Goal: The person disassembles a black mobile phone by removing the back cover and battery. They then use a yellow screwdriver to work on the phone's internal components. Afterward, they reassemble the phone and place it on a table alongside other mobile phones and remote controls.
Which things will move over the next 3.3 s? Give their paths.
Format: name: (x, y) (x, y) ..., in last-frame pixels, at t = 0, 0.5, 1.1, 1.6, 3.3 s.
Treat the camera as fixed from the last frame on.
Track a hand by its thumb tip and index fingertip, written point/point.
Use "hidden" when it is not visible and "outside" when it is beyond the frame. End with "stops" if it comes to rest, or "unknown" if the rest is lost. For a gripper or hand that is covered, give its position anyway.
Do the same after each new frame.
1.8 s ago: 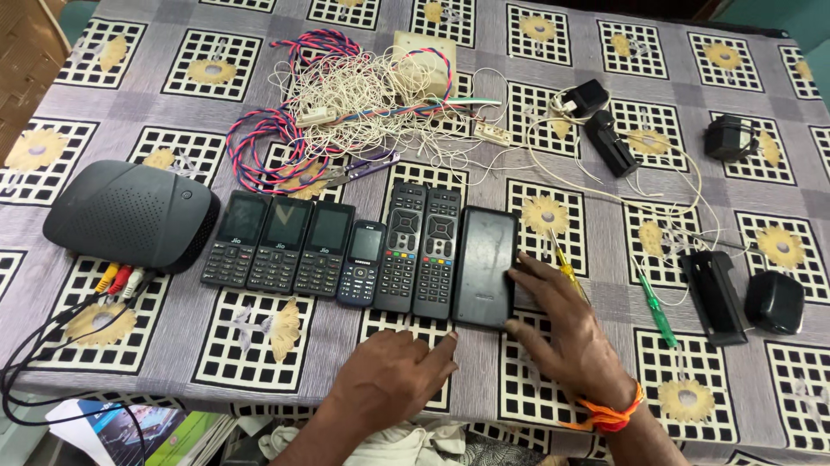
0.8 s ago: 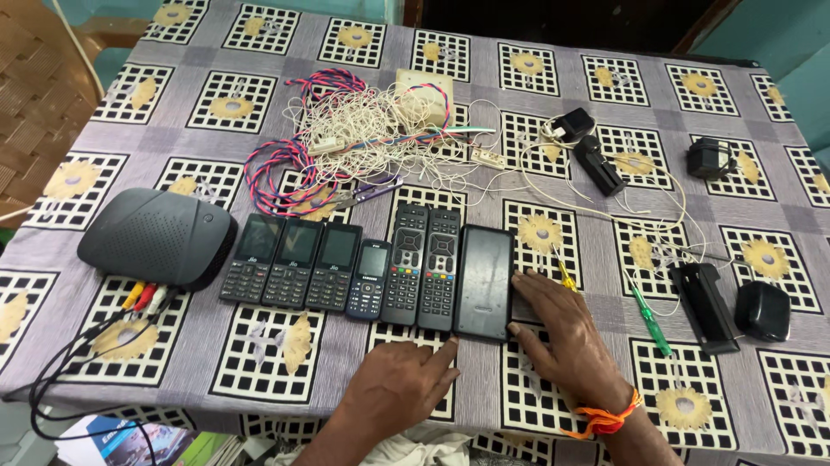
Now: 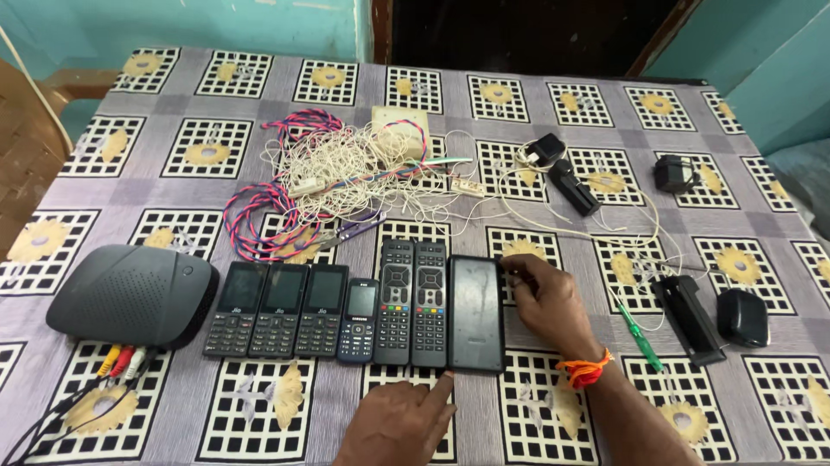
right hand: (517, 280)/(506, 261) (516, 280)/(503, 259) (516, 280)/(503, 259) (517, 285)/(503, 270) (550, 266)/(552, 264)

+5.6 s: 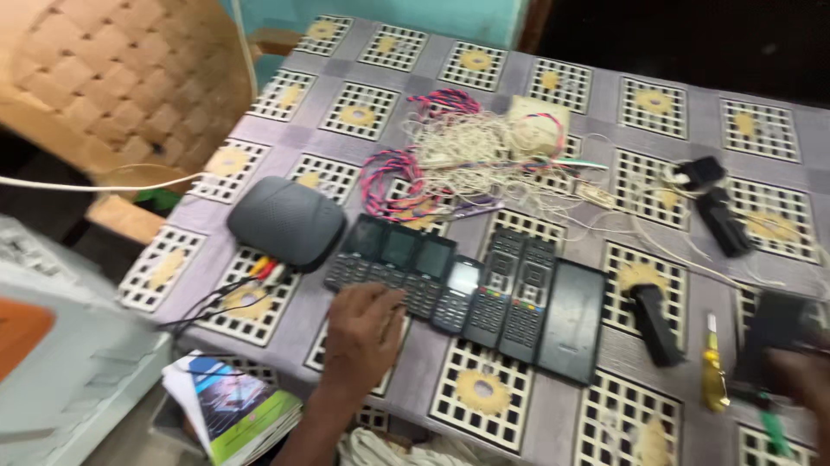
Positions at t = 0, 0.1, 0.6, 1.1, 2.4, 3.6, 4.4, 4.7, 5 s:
black Jio keypad phone: (427, 276) (427, 276) (427, 276) (427, 276) (427, 263) (505, 351) (685, 399) stops
black phone back cover: (773, 344) (666, 343) (634, 335) (674, 326) (671, 325) (660, 389) (780, 379) (766, 441) (787, 453)
left hand: (395, 315)/(396, 294) (398, 317)/(399, 290) (399, 318)/(396, 288) (384, 300)/(379, 276) (421, 307)/(416, 281) (463, 357)/(465, 340) (663, 465)/(615, 370) (660, 452)/(641, 402) (644, 457)/(638, 443)
right hand: (751, 352)/(765, 335) (687, 352)/(683, 328) (661, 349)/(660, 320) (697, 338)/(698, 315) (694, 335)/(691, 306) (690, 386)/(669, 355) (809, 383)/(819, 359) (796, 441)/(800, 414) outside

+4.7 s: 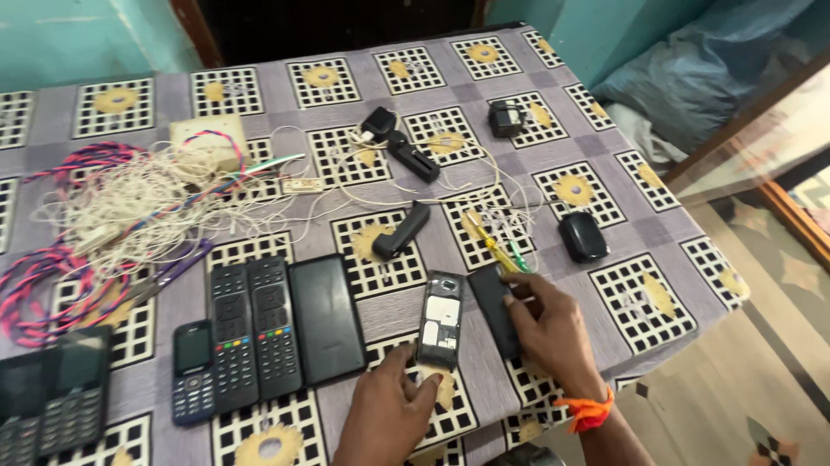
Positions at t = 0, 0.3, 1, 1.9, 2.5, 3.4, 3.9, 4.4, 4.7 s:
black Jio keypad phone: (441, 320) (445, 318) (448, 321) (446, 316) (449, 324) (467, 321) (429, 329) (274, 241) (290, 253)
black phone back cover: (498, 311) (508, 312) (516, 320) (501, 332) (473, 308) (462, 316) (421, 326) (252, 242) (265, 252)
left hand: (436, 379)/(414, 344) (435, 387)/(431, 376) (443, 382)/(442, 374) (425, 364)/(427, 349) (440, 401)/(446, 377) (436, 385)/(434, 377) (382, 365)/(366, 325) (215, 248)/(189, 205) (234, 255)/(222, 215)
right hand: (508, 300)/(506, 276) (538, 307)/(526, 291) (525, 355)/(545, 321) (500, 299)/(497, 274) (469, 339)/(483, 295) (463, 351)/(482, 300) (441, 364)/(436, 321) (279, 267)/(264, 228) (298, 278)/(282, 240)

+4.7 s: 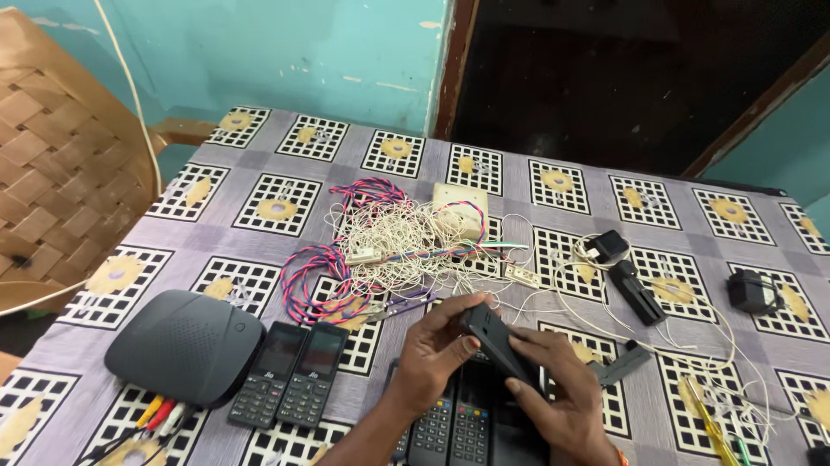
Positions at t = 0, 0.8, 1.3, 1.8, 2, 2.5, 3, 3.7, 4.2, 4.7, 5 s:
black Jio keypad phone: (503, 352) (506, 359) (509, 362) (505, 362) (504, 364) (504, 367) (514, 357) (518, 358) (519, 372) (516, 363) (507, 369)
black phone back cover: (501, 349) (503, 356) (508, 360) (504, 361) (503, 362) (503, 367) (514, 358) (518, 360) (519, 373) (515, 366) (506, 371)
left hand: (479, 342)/(481, 301) (483, 351)/(484, 311) (484, 356)/(480, 324) (482, 354)/(479, 319) (481, 357)/(477, 326) (464, 336)/(473, 324) (473, 343)/(482, 306) (473, 351)/(489, 338) (492, 372)/(503, 355) (498, 378)/(498, 356) (500, 381)/(505, 361)
right hand: (512, 386)/(517, 344) (508, 393)/(513, 351) (514, 392)/(516, 353) (515, 395)/(514, 353) (516, 393)/(515, 353) (502, 401)/(503, 365) (529, 376)/(538, 333) (534, 376)/(538, 351) (527, 385)/(528, 361) (532, 377)/(543, 353) (540, 376)/(531, 352)

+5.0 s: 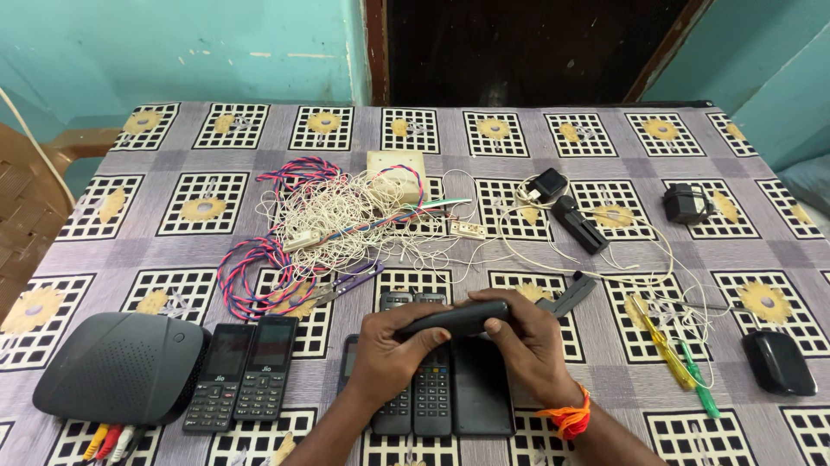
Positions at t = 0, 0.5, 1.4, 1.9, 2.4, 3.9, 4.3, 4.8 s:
black Jio keypad phone: (454, 320) (478, 312) (455, 318) (447, 331) (450, 341) (300, 390) (298, 382) (301, 381)
black phone back cover: (454, 322) (478, 315) (455, 318) hidden hidden hidden hidden hidden
left hand: (447, 333)/(450, 313) (465, 364)/(455, 297) (438, 332)/(446, 305) (430, 315)/(444, 312) (427, 311)/(446, 323) (305, 451)/(288, 416) (293, 437)/(274, 415) (292, 443)/(271, 418)
right hand: (487, 319)/(477, 299) (512, 287)/(496, 270) (496, 301)/(469, 293) (483, 320)/(474, 310) (490, 317)/(460, 328) (306, 373)/(297, 332) (317, 443)/(300, 334) (322, 443)/(298, 337)

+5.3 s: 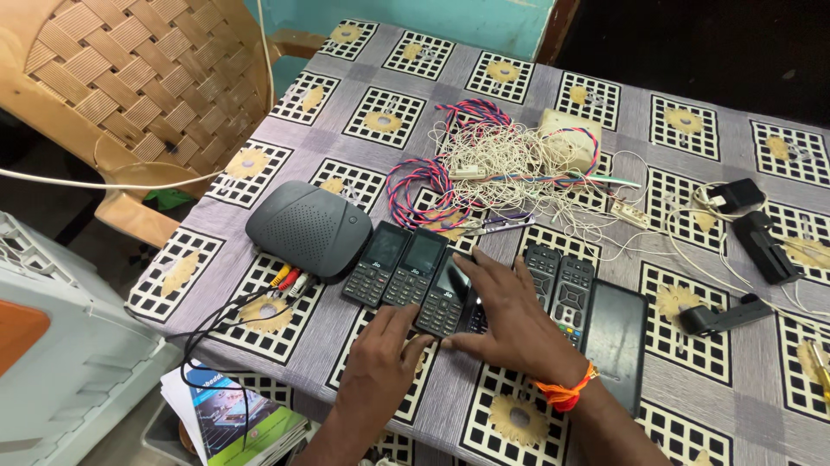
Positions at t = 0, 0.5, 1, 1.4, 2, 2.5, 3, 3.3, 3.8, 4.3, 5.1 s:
left hand: (429, 340)/(415, 307) (422, 334)/(397, 303) (390, 319)/(365, 314) (388, 313)/(366, 315) (393, 314)/(366, 318) (425, 334)/(384, 345) (422, 333)/(381, 345) (422, 331)/(382, 344) (415, 330)/(379, 341) (418, 336)/(375, 348) (478, 359)/(441, 367)
right hand: (446, 346)/(460, 255) (453, 255)/(447, 232) (438, 253)/(435, 230) (430, 268)/(431, 236) (434, 267)/(441, 232) (453, 262)/(460, 241) (456, 262)/(459, 248) (455, 263)/(458, 247) (479, 242)/(467, 233) (501, 233)/(487, 220) (511, 277)/(504, 271)

